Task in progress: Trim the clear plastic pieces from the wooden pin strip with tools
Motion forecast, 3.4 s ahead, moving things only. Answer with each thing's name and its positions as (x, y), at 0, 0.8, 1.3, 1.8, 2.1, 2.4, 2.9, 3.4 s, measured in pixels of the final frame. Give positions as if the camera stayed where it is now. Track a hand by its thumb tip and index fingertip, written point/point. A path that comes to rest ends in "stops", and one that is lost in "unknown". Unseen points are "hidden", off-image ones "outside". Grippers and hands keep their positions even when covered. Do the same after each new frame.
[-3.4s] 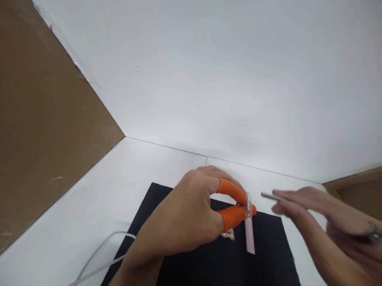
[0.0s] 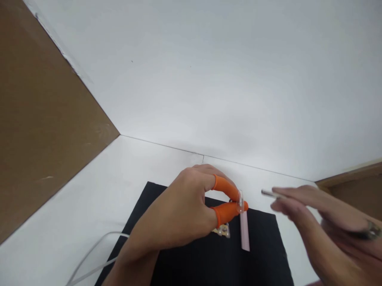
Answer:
slim metal hand tool: hidden (286, 192) (294, 201) (291, 216) (292, 188) (279, 221) (284, 219) (279, 205)
left hand: (240, 208)/(240, 209) (237, 207)/(241, 208) (243, 201)/(238, 201) (246, 199)/(237, 199) (247, 201)/(242, 201) (246, 203)/(242, 202) (248, 204)/(240, 202) (246, 208)/(239, 207)

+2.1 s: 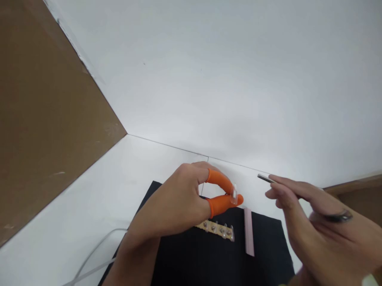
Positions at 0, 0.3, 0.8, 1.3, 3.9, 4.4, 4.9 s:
slim metal hand tool: (286, 189) (270, 219) (274, 217) (271, 204) hidden (276, 217) (287, 214)
left hand: (241, 199)/(237, 199) (240, 201)/(236, 200) (241, 201)/(235, 200) (240, 205)/(234, 205) (243, 210)/(234, 208) stops
right hand: (278, 189)/(276, 185) (267, 216)/(252, 211) (259, 212)/(249, 211) (274, 209)/(263, 204) unknown

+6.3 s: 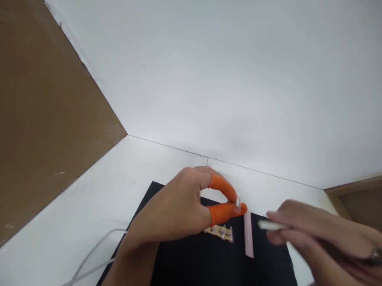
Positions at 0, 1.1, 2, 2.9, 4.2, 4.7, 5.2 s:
slim metal hand tool: (286, 230) (277, 202) (262, 195) (291, 249) (265, 282) outside (243, 283)
clear plastic nail tip on a pin: (238, 202) (236, 204) (189, 229) (193, 229) (200, 232) stops
clear plastic nail tip on a pin: hidden hidden (201, 228) (201, 228) (204, 228) (208, 226) (209, 227)
left hand: (248, 212)/(236, 209) (244, 213)/(236, 210) (192, 230)/(191, 230) (195, 239)/(195, 225) (206, 238)/(204, 229) (208, 235)/(208, 227) (209, 233)/(209, 230)
right hand: (282, 224)/(274, 215) (270, 202)/(265, 201) (255, 191)/(253, 195) (285, 244)/(277, 243) (263, 281)/(252, 274) (238, 281)/outside (238, 273)/(232, 279)

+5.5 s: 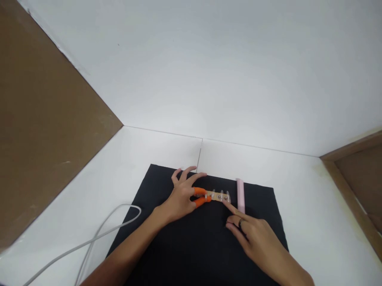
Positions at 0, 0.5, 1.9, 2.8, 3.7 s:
slim metal hand tool: (234, 226) (235, 237) (283, 157) (273, 149) (258, 164)
clear plastic nail tip on a pin: (207, 195) (209, 187) (234, 150) stops
left hand: (204, 196)/(207, 197) (209, 185)/(207, 188) (233, 148)/(235, 147) (230, 148)/(234, 146) (228, 152)/(233, 153)
right hand: (230, 221)/(226, 228) (233, 233)/(225, 235) (273, 152)/(270, 149) (258, 150)/(257, 139) (249, 159)/(243, 159)

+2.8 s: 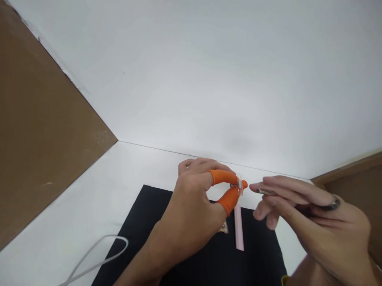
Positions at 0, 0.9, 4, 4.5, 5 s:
slim metal hand tool: (284, 198) (268, 211) hidden hidden (281, 200)
clear plastic nail tip on a pin: (240, 187) (238, 190) (232, 201) (235, 200) (239, 200)
left hand: (236, 187)/(241, 187) (234, 192)/(240, 195) (231, 204)/(231, 207) (233, 203)/(236, 207) (236, 204)/(242, 203)
right hand: (267, 195)/(266, 185) (258, 205)/(251, 201) unknown

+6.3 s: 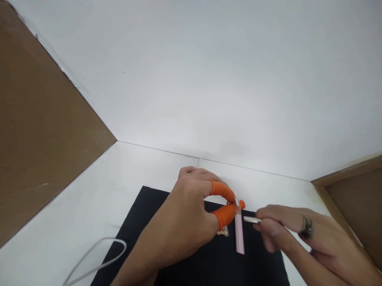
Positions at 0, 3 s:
slim metal hand tool: (269, 224) (285, 218)
clear plastic nail tip on a pin: (237, 203) (238, 215)
left hand: (233, 208)/(239, 208) (245, 222)/(240, 221)
right hand: (264, 216)/(270, 246) (273, 216)/(264, 228)

